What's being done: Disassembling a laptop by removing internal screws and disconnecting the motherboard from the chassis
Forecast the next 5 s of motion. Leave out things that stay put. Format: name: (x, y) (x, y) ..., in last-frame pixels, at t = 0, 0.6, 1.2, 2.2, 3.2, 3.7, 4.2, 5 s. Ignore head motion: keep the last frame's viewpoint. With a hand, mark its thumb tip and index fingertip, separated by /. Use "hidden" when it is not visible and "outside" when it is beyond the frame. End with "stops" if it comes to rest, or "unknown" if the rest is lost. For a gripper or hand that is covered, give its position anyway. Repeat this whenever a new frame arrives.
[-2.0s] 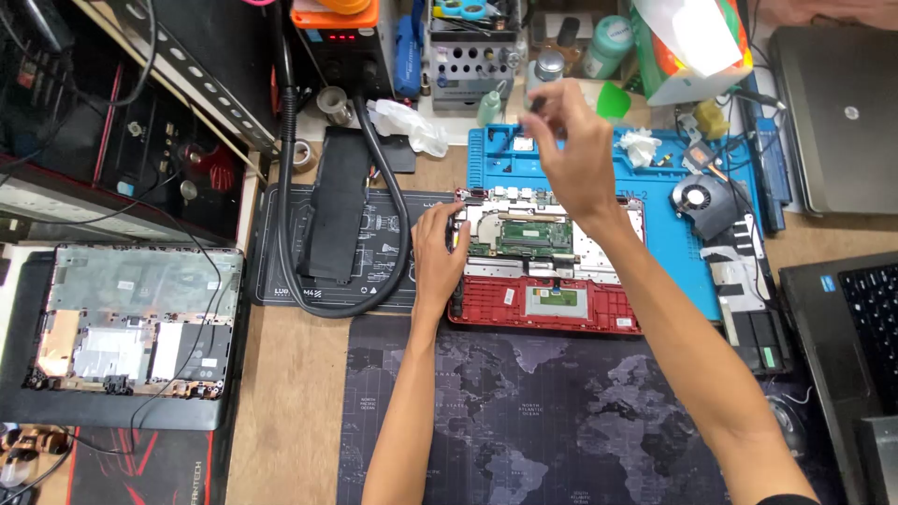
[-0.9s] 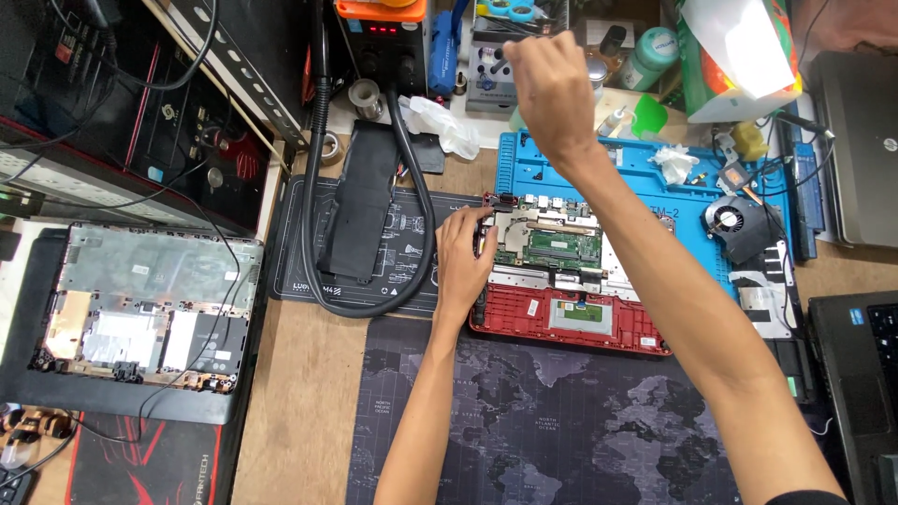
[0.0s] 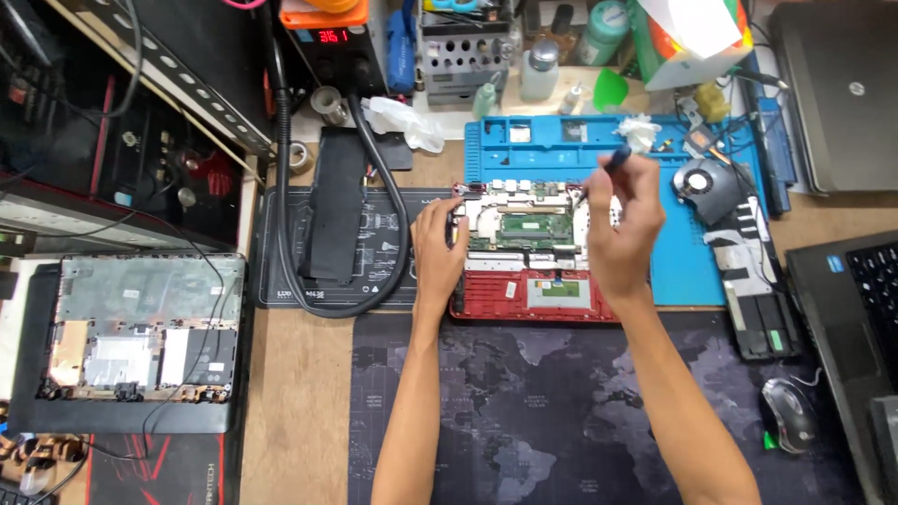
red laptop chassis with motherboard: (540, 252) (561, 256) (559, 270) (558, 269) stops
dark blue precision screwdriver: (600, 177) (650, 323) (668, 330) (682, 321) (653, 214) (530, 205) (522, 207) (524, 211)
left hand: (466, 223)/(463, 202) (473, 277)/(469, 255) (471, 287)/(467, 276) (519, 178)/(505, 156) (474, 236)/(470, 212) (479, 240)/(475, 215) (478, 238)/(475, 215) (473, 236)/(456, 201)
right hand: (603, 174)/(603, 162) (646, 287)/(644, 298) (680, 281)/(667, 299) (703, 279)/(686, 291) (651, 221)/(649, 203) (538, 195)/(554, 183) (531, 192)/(546, 180) (529, 198)/(548, 188)

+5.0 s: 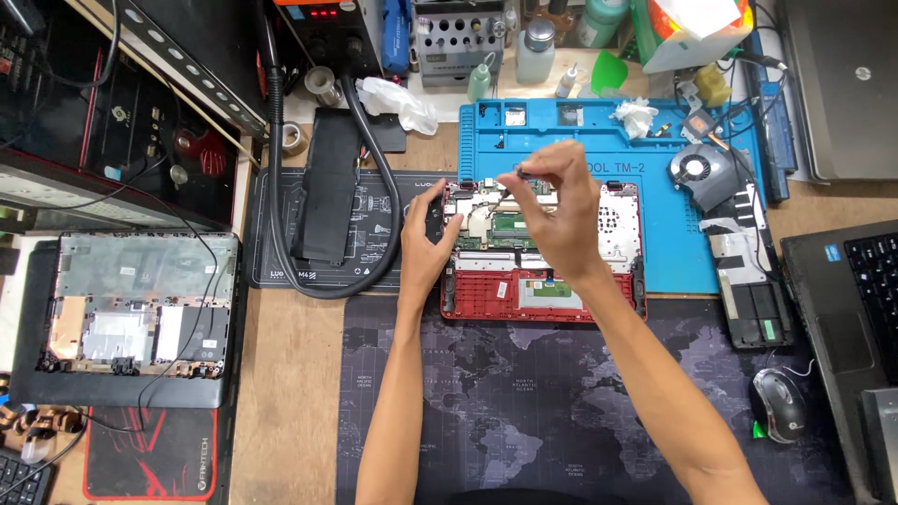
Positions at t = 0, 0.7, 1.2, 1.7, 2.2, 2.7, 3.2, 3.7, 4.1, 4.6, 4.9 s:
dark blue precision screwdriver: (508, 187) (495, 179) (495, 184) (529, 177) (629, 227) (683, 257) (682, 249) (664, 253) (659, 237) (581, 169) (563, 164)
left hand: (462, 216)/(446, 180) (462, 215)/(459, 192) (464, 216)/(464, 196) (469, 219)/(469, 211) (460, 210)/(460, 204) (482, 137)/(481, 134) (454, 150)/(481, 131) (462, 152)/(483, 144) (462, 162)/(480, 134) (463, 206)/(463, 180) (459, 208)/(460, 182)
right hand: (513, 174)/(532, 163) (494, 174)/(497, 158) (497, 179)/(503, 160) (544, 169)/(585, 137) (638, 226)/(691, 216) (703, 257)/(753, 253) (698, 249)/(749, 245) (682, 252)/(745, 243) (674, 236)/(740, 225) (581, 167)/(620, 138) (562, 162)/(589, 132)

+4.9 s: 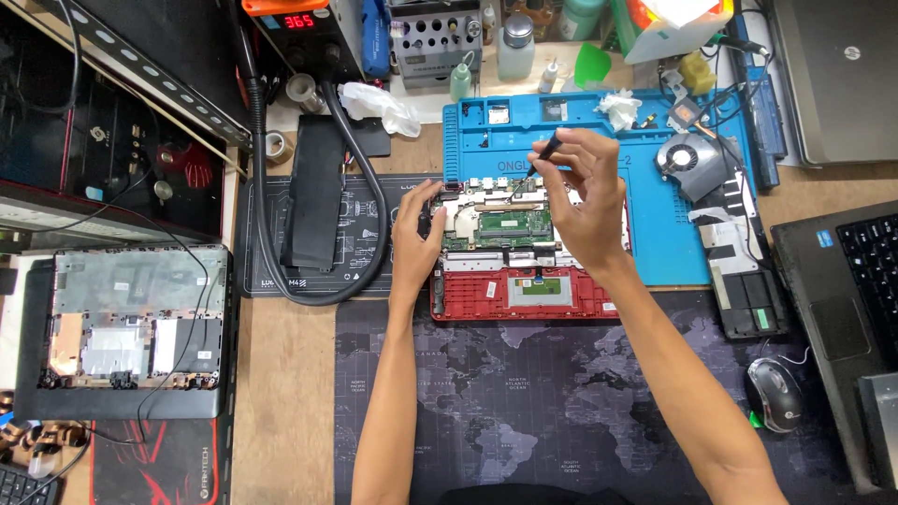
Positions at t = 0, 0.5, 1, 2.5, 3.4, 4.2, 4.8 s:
right hand: (538, 160)/(561, 129) (526, 161)/(554, 135) (524, 161)/(556, 140) (523, 159)/(548, 141) (524, 155)/(547, 134) (534, 152)/(544, 138) (565, 153)/(606, 123)

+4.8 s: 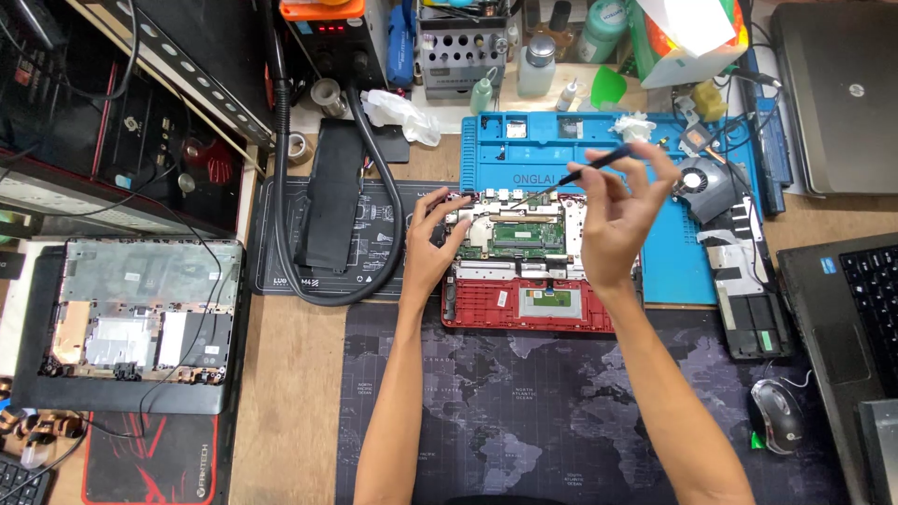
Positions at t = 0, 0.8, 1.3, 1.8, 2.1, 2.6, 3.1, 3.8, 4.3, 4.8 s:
dark blue precision screwdriver: (572, 177) (560, 208) (598, 258) (589, 267) (586, 269) (587, 268) (587, 269) (590, 263) (565, 146) (434, 54)
left hand: (468, 220)/(468, 198) (471, 222)/(472, 220) (443, 206)/(448, 218) (481, 153)/(482, 152) (475, 150)/(480, 152) (462, 160)/(483, 156) (459, 161)/(480, 154) (455, 197)/(460, 177) (451, 211)/(458, 195) (445, 209)/(453, 195)
right hand: (589, 168)/(632, 142) (586, 201)/(603, 191) (627, 246)/(639, 234) (615, 257)/(628, 240) (616, 257)/(628, 240) (616, 257)/(627, 240) (616, 257)/(628, 240) (616, 253)/(628, 238) (566, 148)/(601, 128) (436, 60)/(440, 55)

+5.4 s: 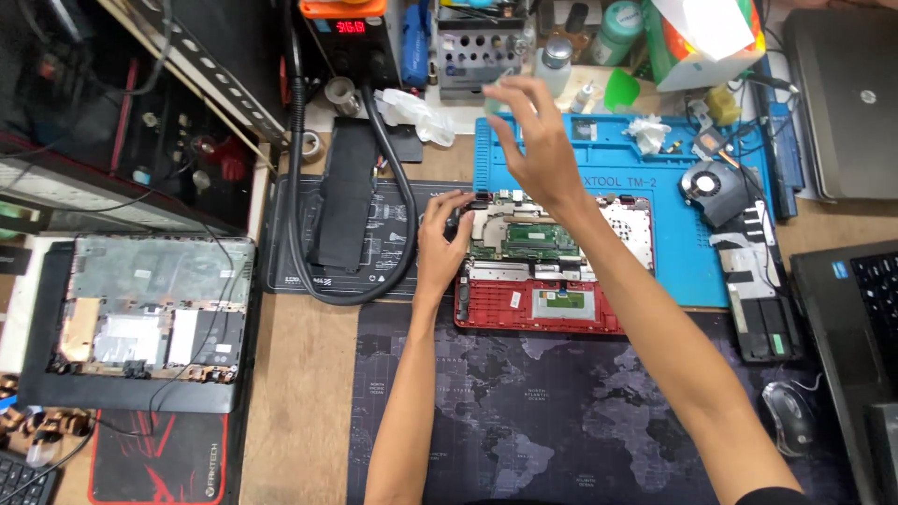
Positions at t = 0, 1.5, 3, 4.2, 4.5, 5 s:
metal heatsink plate with copper pipe: (515, 219) (526, 246) (489, 230) (360, 197) (362, 190) (362, 190)
left hand: (470, 212)/(474, 196) (473, 210)/(483, 210) (454, 240)/(464, 241) (349, 274)/(368, 273) (420, 268)/(425, 273) (423, 270)/(427, 272)
right hand: (491, 115)/(485, 90) (558, 225)/(572, 220) (543, 255)/(543, 247) (365, 252)/(351, 234) (489, 104)/(483, 100) (506, 48)/(513, 46)

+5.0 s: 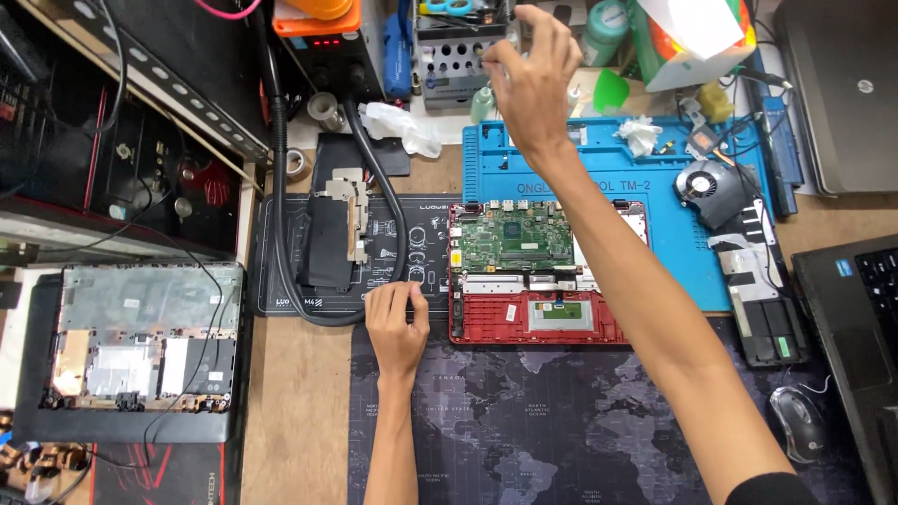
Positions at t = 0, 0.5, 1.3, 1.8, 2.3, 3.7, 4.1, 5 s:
red laptop chassis with motherboard: (550, 274) (550, 274) (553, 274) (543, 251) stops
metal tweezers: hidden (619, 93) (672, 271) (668, 255) (638, 262) (572, 277) stops
left hand: (413, 288)/(418, 289) (413, 286)/(417, 289) (469, 289)/(462, 270) (472, 264)/(464, 250) (543, 284)/(545, 279) (541, 300)/(544, 289) stops
right hand: (487, 57)/(494, 54) (656, 78)/(648, 78) (641, 270)/(650, 266) (640, 247)/(640, 246) (646, 270)/(625, 242) (576, 282)/(574, 280) (578, 280)/(577, 281) (581, 279)/(581, 276)

